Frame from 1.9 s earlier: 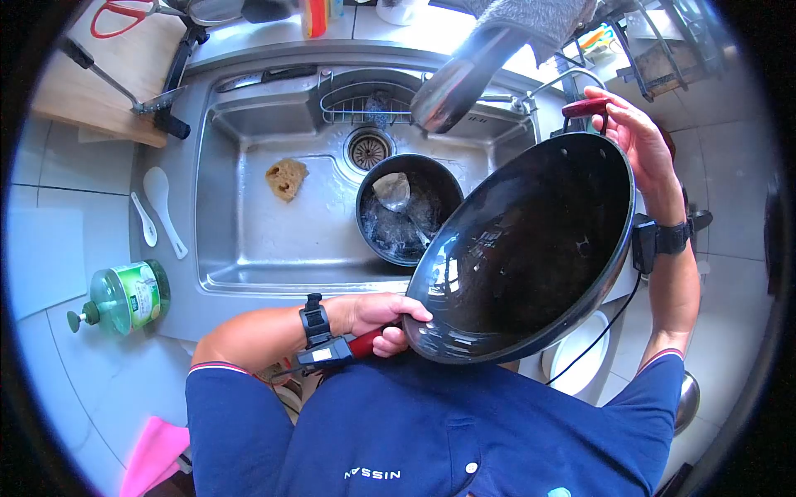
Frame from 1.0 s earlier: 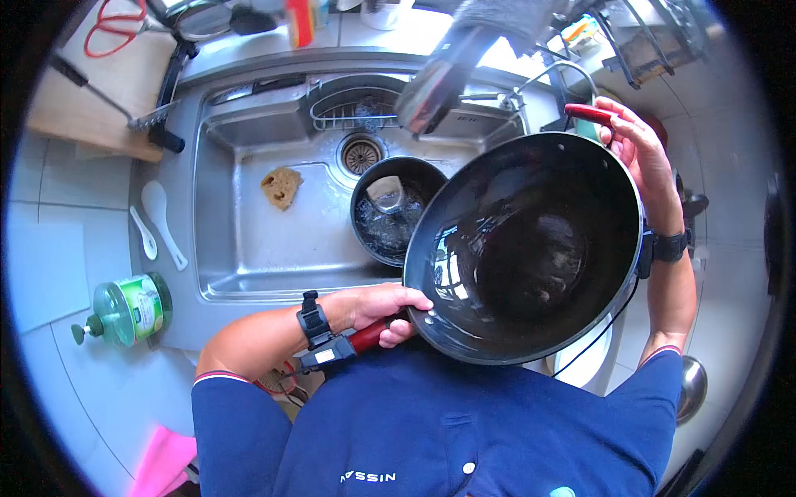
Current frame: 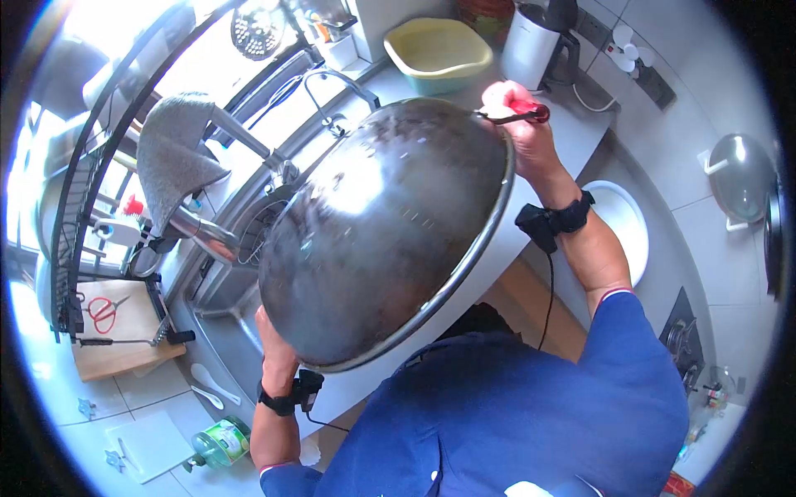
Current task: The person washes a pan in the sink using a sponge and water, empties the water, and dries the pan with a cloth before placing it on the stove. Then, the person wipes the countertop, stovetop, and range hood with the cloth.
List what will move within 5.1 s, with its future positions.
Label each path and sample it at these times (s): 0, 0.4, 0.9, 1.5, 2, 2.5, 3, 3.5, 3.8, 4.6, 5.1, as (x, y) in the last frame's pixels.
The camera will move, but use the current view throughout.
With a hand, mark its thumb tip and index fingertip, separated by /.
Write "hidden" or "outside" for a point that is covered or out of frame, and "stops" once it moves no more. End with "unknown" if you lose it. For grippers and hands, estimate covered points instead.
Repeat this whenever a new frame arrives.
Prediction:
black wok with red handles: (386, 234) (293, 222) (289, 219) (288, 212) (265, 235) (287, 256) (303, 234) (325, 206) (342, 213) (369, 207) (373, 220)
white round basin: (618, 232) (618, 232) (618, 232) (675, 237) (665, 264) stops
grey cleaning cloth: hidden hidden hidden (619, 246) (619, 246) (607, 241) (526, 201) hidden hidden (358, 140) (418, 146)
left hand: (297, 307)/(285, 288) (285, 306)/(277, 298) (284, 305)/(284, 304) (291, 309)/(291, 307) (291, 339)/(286, 334) (312, 361)/(319, 361) (322, 342)/(330, 343) (330, 328)/(335, 331) (338, 326)/(345, 328) (368, 324)/(376, 326) (374, 327)/(379, 324)
right hand: (488, 109)/(497, 110) (469, 100)/(474, 81) (573, 269)/(561, 275) (662, 272)/(657, 272) (647, 261)/(627, 264) (603, 249)/(611, 241) (536, 207)/(521, 182) (384, 222)/(376, 208) (390, 211)/(380, 189) (363, 177)/(350, 148) (428, 155)/(426, 139)

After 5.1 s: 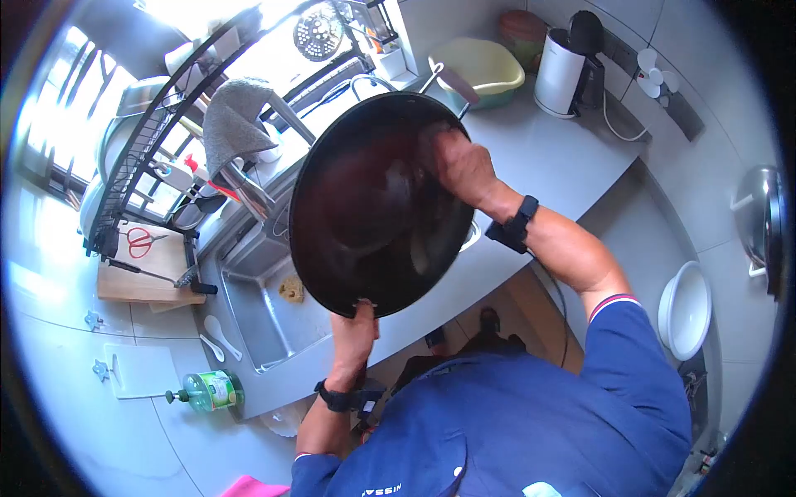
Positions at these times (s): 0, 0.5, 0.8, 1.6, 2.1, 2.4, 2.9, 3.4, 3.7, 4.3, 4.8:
black wok with red handles: (382, 204) (408, 199) (394, 203) (360, 188) (377, 193) (373, 176) (424, 199) (394, 191) (355, 179) (342, 202) (352, 190)
grey cleaning cloth: (432, 147) (333, 282) (390, 135) (472, 237) (475, 263) (477, 284) hidden hidden hidden (489, 191) (452, 138)
left hand: (365, 299)/(370, 297) (383, 291)/(386, 296) (375, 298)/(380, 297) (357, 290)/(365, 291) (362, 301)/(369, 303) (361, 296)/(363, 296) (389, 314)/(392, 328) (400, 306)/(406, 326) (375, 299)/(389, 316) (357, 313)/(370, 329) (356, 305)/(367, 322)
right hand: (440, 156)/(440, 141) (348, 289)/(338, 282) (399, 161)/(389, 146) (481, 220)/(464, 219) (497, 174)/(471, 177) (491, 223)/(460, 222) (500, 104)/(477, 86) (413, 152)/(393, 156) (452, 213)/(431, 224) (477, 222)/(470, 199) (440, 159)/(434, 142)

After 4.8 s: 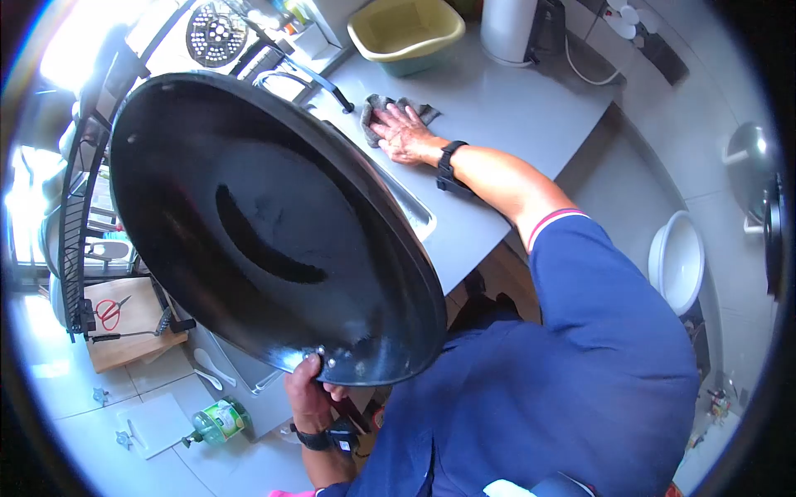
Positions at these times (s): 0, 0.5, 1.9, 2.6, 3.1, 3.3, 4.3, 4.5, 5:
black wok with red handles: (276, 229) (293, 190) (578, 275) (655, 408) (680, 427) (688, 419) (701, 393) stops
grey cleaning cloth: (393, 117) (466, 230) (538, 415) outside outside outside outside (637, 495) (677, 449)
left hand: (310, 358)/(326, 370) (298, 334)/(310, 357) (467, 351)/(462, 356) (598, 425)/(588, 433) (658, 436)/(654, 439) (672, 425)/(669, 428) (702, 387)/(699, 381) (708, 407)/(712, 397) (635, 451)/(635, 442)
right hand: (382, 144)/(374, 125) (450, 265)/(446, 244) (564, 407)/(552, 400) outside/(531, 496) outside outside outside (642, 494)/(641, 490) (668, 455)/(678, 451)

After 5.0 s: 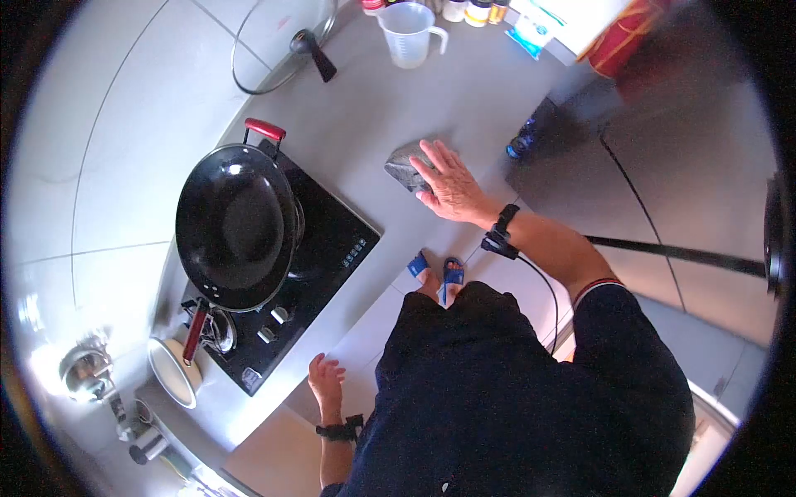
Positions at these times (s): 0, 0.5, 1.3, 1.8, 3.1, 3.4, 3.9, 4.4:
grey cleaning cloth: (410, 165) (336, 145) (434, 83) (503, 62) (348, 37) (368, 84) (240, 150) (240, 151)
clear plastic measuring jug: (408, 34) (408, 34) (408, 34) (408, 34) (367, 173) (372, 198) stops
left hand: (327, 363)/(322, 352) (361, 372)/(358, 367) (398, 335)/(397, 330) (394, 317)/(390, 307) (383, 186)/(370, 177) (385, 213)/(370, 205) stops
right hand: (421, 193)/(416, 160) (339, 173)/(328, 147) (434, 114)/(433, 86) (493, 82)/(502, 57) (355, 55)/(348, 34) (385, 104)/(368, 86) (259, 170)/(241, 167) (256, 166)/(239, 162)

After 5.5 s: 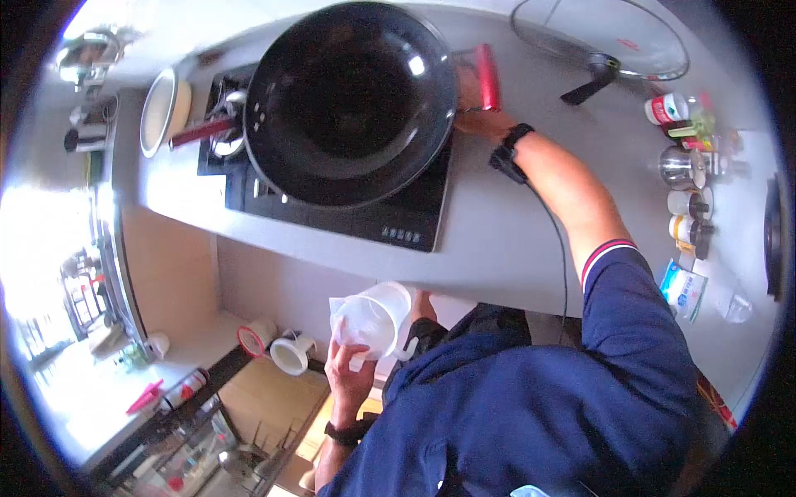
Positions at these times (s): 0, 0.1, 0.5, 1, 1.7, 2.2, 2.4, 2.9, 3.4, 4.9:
grey cleaning cloth: hidden hidden (393, 219) (401, 263) (633, 147) (618, 88) (629, 88) (643, 135) (549, 87) (645, 257)
clear plastic measuring jug: (372, 321) (359, 327) (330, 337) (326, 335) (505, 256) (523, 212) (527, 203) (540, 189) (525, 195) (558, 190)
left hand: (375, 353)/(364, 350) (363, 358)/(352, 354) (334, 364)/(324, 360) (327, 365)/(318, 363) (486, 297)/(486, 287) (506, 254)/(509, 243) (510, 246)/(512, 233) (523, 232)/(525, 218) (507, 239)/(508, 222) (534, 235)/(515, 199)
right hand: (440, 107)/(429, 85) (437, 124)/(425, 101) (398, 252)/(387, 231) (403, 296)/(391, 276) (619, 158)/(624, 138) (607, 105)/(606, 84) (617, 102)/(620, 84) (627, 146)/(642, 132) (526, 103)/(540, 80) (629, 270)/(640, 252)

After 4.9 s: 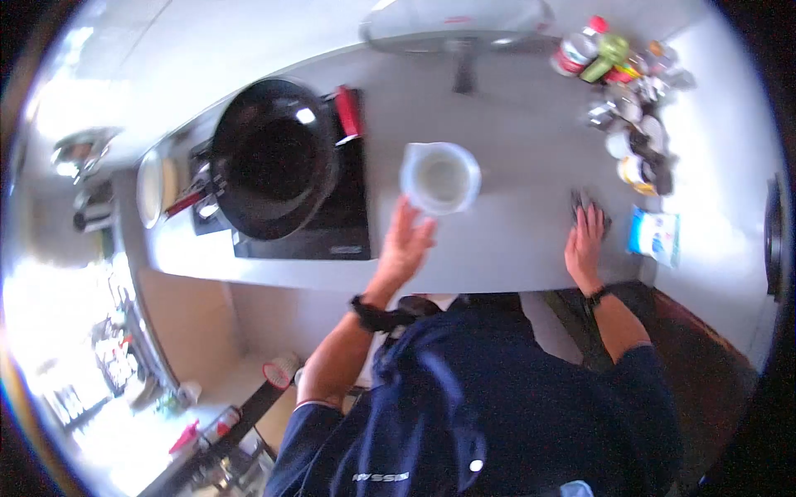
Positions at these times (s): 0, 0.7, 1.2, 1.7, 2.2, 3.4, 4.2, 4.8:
grey cleaning cloth: (588, 212) (314, 243) (241, 258) (272, 241) (227, 224) (256, 105) (230, 131) (293, 76)
left hand: (426, 224)/(408, 198) (317, 322)/(310, 304) (263, 330)/(255, 314) (229, 280)/(221, 268) (228, 251)/(231, 240) (266, 128)/(269, 115) (220, 141)/(230, 128) (290, 100)/(302, 89)
right hand: (575, 231)/(581, 210) (329, 260)/(316, 243) (259, 279)/(247, 263) (276, 244)/(271, 233) (276, 234)/(284, 235) (281, 240)/(281, 228) (287, 248)/(284, 232) (303, 262)/(311, 243)

